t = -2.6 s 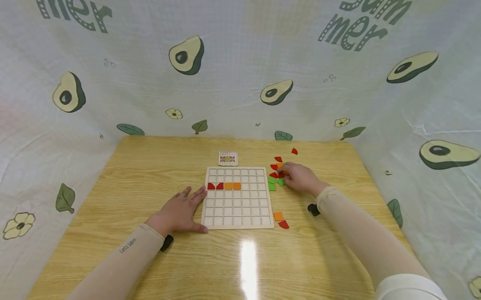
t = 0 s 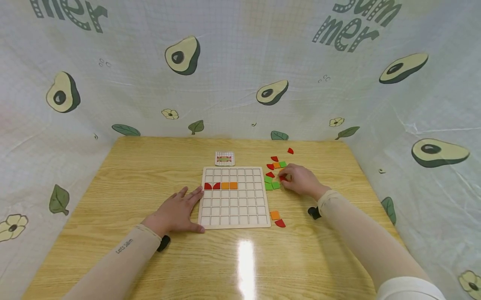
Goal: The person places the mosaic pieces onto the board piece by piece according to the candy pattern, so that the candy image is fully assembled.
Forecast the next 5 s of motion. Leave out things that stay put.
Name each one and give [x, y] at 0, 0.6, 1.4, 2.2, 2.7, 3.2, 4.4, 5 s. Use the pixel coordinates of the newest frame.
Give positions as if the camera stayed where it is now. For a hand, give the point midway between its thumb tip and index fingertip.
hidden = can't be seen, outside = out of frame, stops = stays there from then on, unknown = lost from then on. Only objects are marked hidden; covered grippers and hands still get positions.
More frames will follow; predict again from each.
red quarter-circle tile: [283, 177] [256, 179] [241, 184] stops
red quarter-circle tile: [280, 223] [280, 223] [280, 223] [280, 223] [280, 223] [280, 223] [283, 212] [284, 205]
right hand: [282, 181] [255, 182] [239, 187] [251, 187] [274, 186] [288, 187] [285, 211] [285, 205]

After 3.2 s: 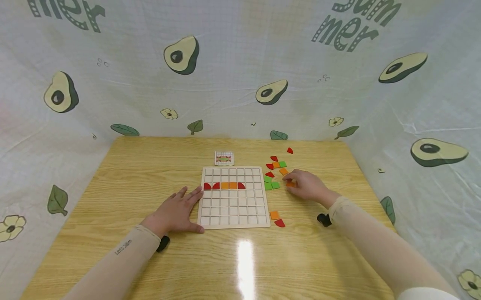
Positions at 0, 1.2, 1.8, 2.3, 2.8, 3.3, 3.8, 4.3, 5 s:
red quarter-circle tile: [280, 223] [283, 212] [284, 205] [282, 200] stops
right hand: [288, 187] [284, 210] [285, 205] [284, 202] [279, 202] [283, 203] stops

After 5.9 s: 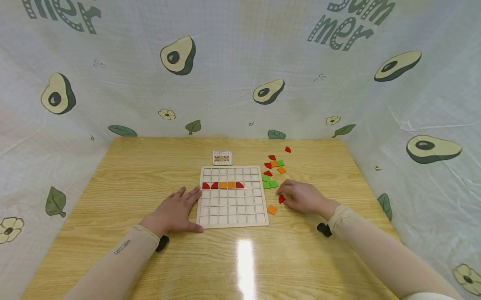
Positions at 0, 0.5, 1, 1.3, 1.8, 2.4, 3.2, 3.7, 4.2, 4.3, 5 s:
red quarter-circle tile: [282, 199] [282, 199] [271, 188] [253, 183] [248, 184] stops
orange square tile: [288, 181] [288, 181] hidden hidden hidden hidden hidden [288, 182] [288, 183] [287, 181] [230, 184]
right hand: [284, 200] [284, 202] [273, 191] [254, 186] [249, 186] [250, 186] [279, 183] [291, 185] [290, 184] [288, 183] [230, 186]

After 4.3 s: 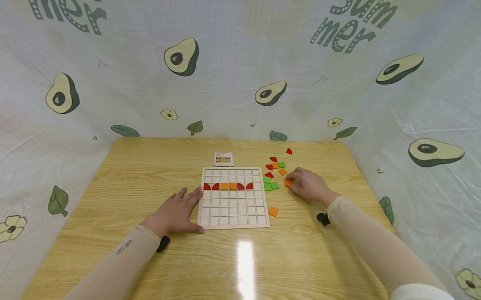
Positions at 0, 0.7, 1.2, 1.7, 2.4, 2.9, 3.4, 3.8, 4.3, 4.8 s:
orange square tile: [289, 182] [232, 185] [210, 193] [207, 194] stops
green square tile: [274, 186] [274, 186] [274, 186] [274, 186] [274, 186] [274, 186] [274, 186] [275, 187] [277, 188] [262, 183]
right hand: [289, 184] [231, 187] [208, 195] [205, 196] [211, 196] [251, 192] [277, 187] [277, 188] [277, 189] [263, 185]

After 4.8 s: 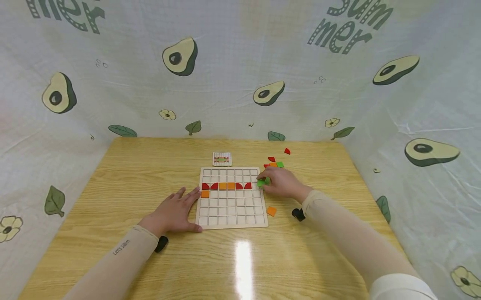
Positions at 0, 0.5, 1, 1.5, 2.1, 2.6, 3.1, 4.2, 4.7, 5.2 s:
green square tile: [261, 183] [228, 187] [215, 193] stops
right hand: [261, 185] [228, 190] [212, 195] [212, 195] [215, 195] [262, 186] [269, 188] [271, 191] [273, 191] [264, 187]

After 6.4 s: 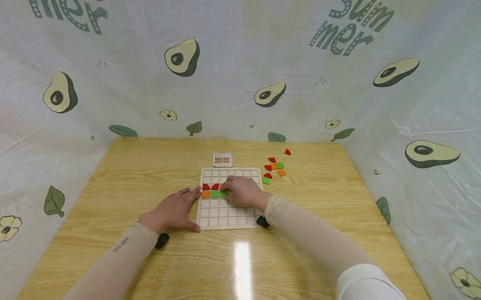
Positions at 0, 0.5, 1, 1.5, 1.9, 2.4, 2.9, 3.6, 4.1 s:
green square tile: [266, 181] [266, 181] [266, 181] [266, 181] [266, 182] [272, 184] [248, 189] [232, 194] [232, 194]
right hand: [223, 196] [258, 186] [269, 184] [269, 183] [269, 184] [274, 187] [250, 190] [233, 196] [255, 191]

